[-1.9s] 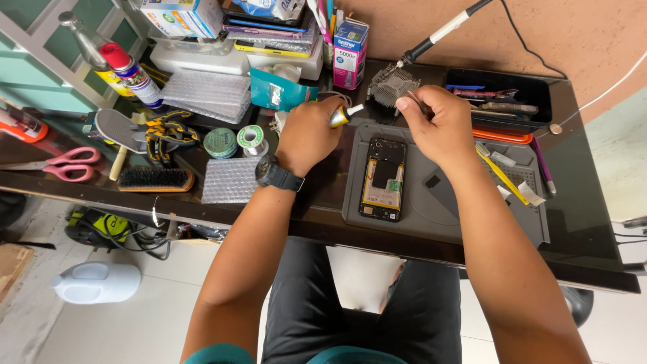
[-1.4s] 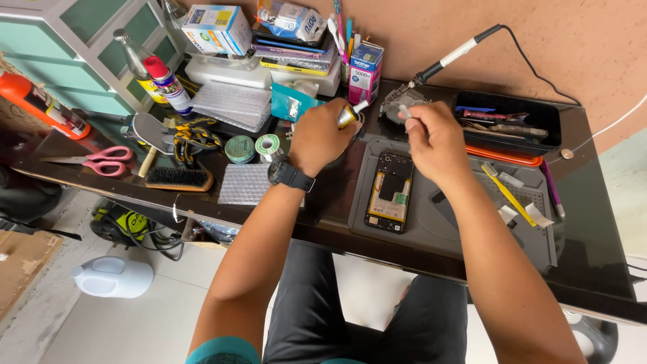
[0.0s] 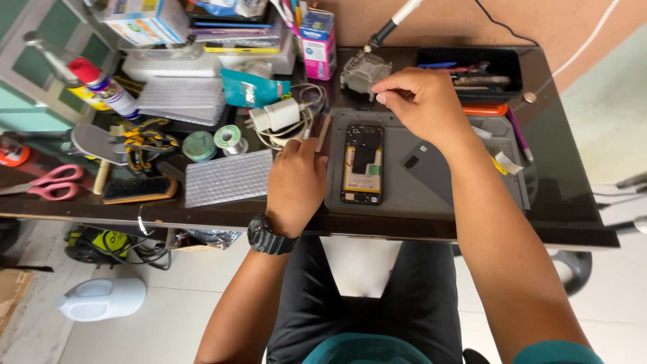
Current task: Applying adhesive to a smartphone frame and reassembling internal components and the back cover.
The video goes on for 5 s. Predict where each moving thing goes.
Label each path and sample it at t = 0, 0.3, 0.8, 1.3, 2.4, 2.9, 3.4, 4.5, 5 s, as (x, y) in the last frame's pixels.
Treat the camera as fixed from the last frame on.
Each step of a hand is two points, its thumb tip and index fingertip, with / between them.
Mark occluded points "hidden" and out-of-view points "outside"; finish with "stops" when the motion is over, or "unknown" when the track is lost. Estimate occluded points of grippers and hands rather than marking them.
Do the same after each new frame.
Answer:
dark phone back cover: (430, 169) (430, 169) (430, 169) (430, 169) (445, 170) (454, 173) (471, 156) hidden (435, 152)
left hand: (321, 163)/(315, 144) (342, 183)/(356, 176) (332, 182)/(337, 153) (335, 184)/(338, 160) (448, 195)/(445, 207) (451, 190)/(451, 198) (455, 151)/(462, 153) (423, 145)/(433, 139) (234, 102)/(235, 122)
right hand: (382, 95)/(374, 89) (398, 160)/(379, 165) (411, 178)/(396, 161) (432, 170)/(431, 150) (498, 170)/(482, 162) (504, 169)/(484, 167) (483, 149)/(478, 141) (465, 153)/(459, 149) (478, 149)/(475, 143)

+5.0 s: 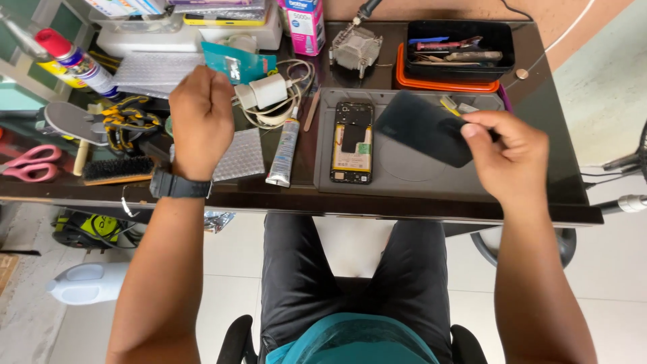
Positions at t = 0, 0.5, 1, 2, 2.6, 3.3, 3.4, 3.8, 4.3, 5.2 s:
dark phone back cover: (427, 128) (349, 132) (399, 136) (479, 144) (491, 144) (502, 146) (504, 147) (499, 147) (494, 147) (436, 113)
left hand: (218, 75)/(221, 96) (304, 116)/(301, 93) (370, 110)/(378, 111) (487, 119)/(480, 135) (492, 115)/(495, 125) (503, 116)/(514, 123) (508, 118)/(520, 123) (504, 121)/(518, 123) (499, 122)/(512, 126) (429, 90)/(437, 84)
right hand: (470, 125)/(467, 119) (384, 115)/(374, 111) (446, 122)/(449, 109) (526, 115)/(519, 118) (576, 109)/(555, 112) (577, 131)/(564, 138) (567, 132)/(564, 128) (553, 139)/(553, 131) (548, 137)/(548, 132) (470, 167)/(471, 183)

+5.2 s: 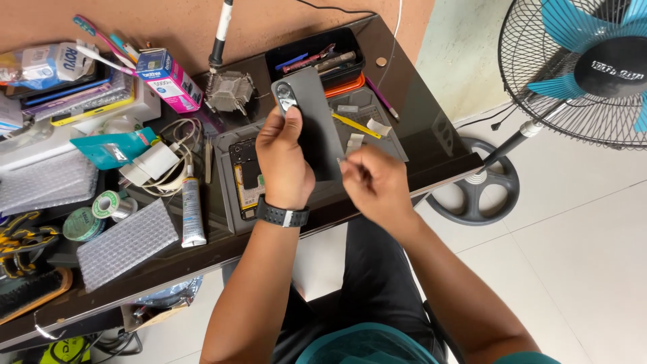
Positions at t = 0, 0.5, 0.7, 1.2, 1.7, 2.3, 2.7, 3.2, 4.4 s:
dark phone back cover: (311, 123) (307, 155) (310, 150) (291, 144) (312, 163) (315, 200) (321, 207) (324, 207) (322, 201)
left hand: (290, 108)/(296, 100) (273, 104)/(345, 100) (288, 99)/(335, 93) (249, 102)/(311, 85) (270, 117)/(323, 115) (327, 144)/(362, 164) (341, 161)/(355, 180) (349, 161)/(363, 181) (318, 136)/(363, 169)
right hand: (344, 163)/(351, 177) (329, 161)/(311, 149) (319, 161)/(284, 145) (334, 200)/(299, 210) (352, 157)/(288, 131) (328, 159)/(304, 142) (327, 171)/(313, 164) (331, 170)/(322, 165) (338, 146)/(321, 149)

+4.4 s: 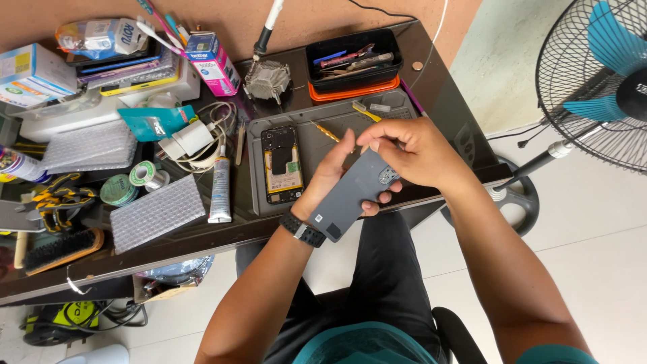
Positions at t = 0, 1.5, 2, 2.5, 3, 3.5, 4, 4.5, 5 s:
dark phone back cover: (353, 194) (347, 170) (327, 156) (273, 114) (280, 156) (281, 151) (283, 153) (281, 157) (277, 157)
left hand: (356, 130)/(395, 167) (355, 158)/(356, 148) (333, 142)/(336, 131) (266, 127)/(245, 69) (259, 145)/(257, 127) (246, 177)/(245, 159) (301, 241)/(282, 210) (306, 236)/(282, 209) (310, 234)/(286, 205)
right hand: (375, 142)/(359, 142) (370, 176)/(367, 158) (390, 159)/(381, 148) (278, 107)/(296, 110) (290, 132)/(287, 109) (293, 127)/(287, 104) (294, 129)/(288, 109) stops

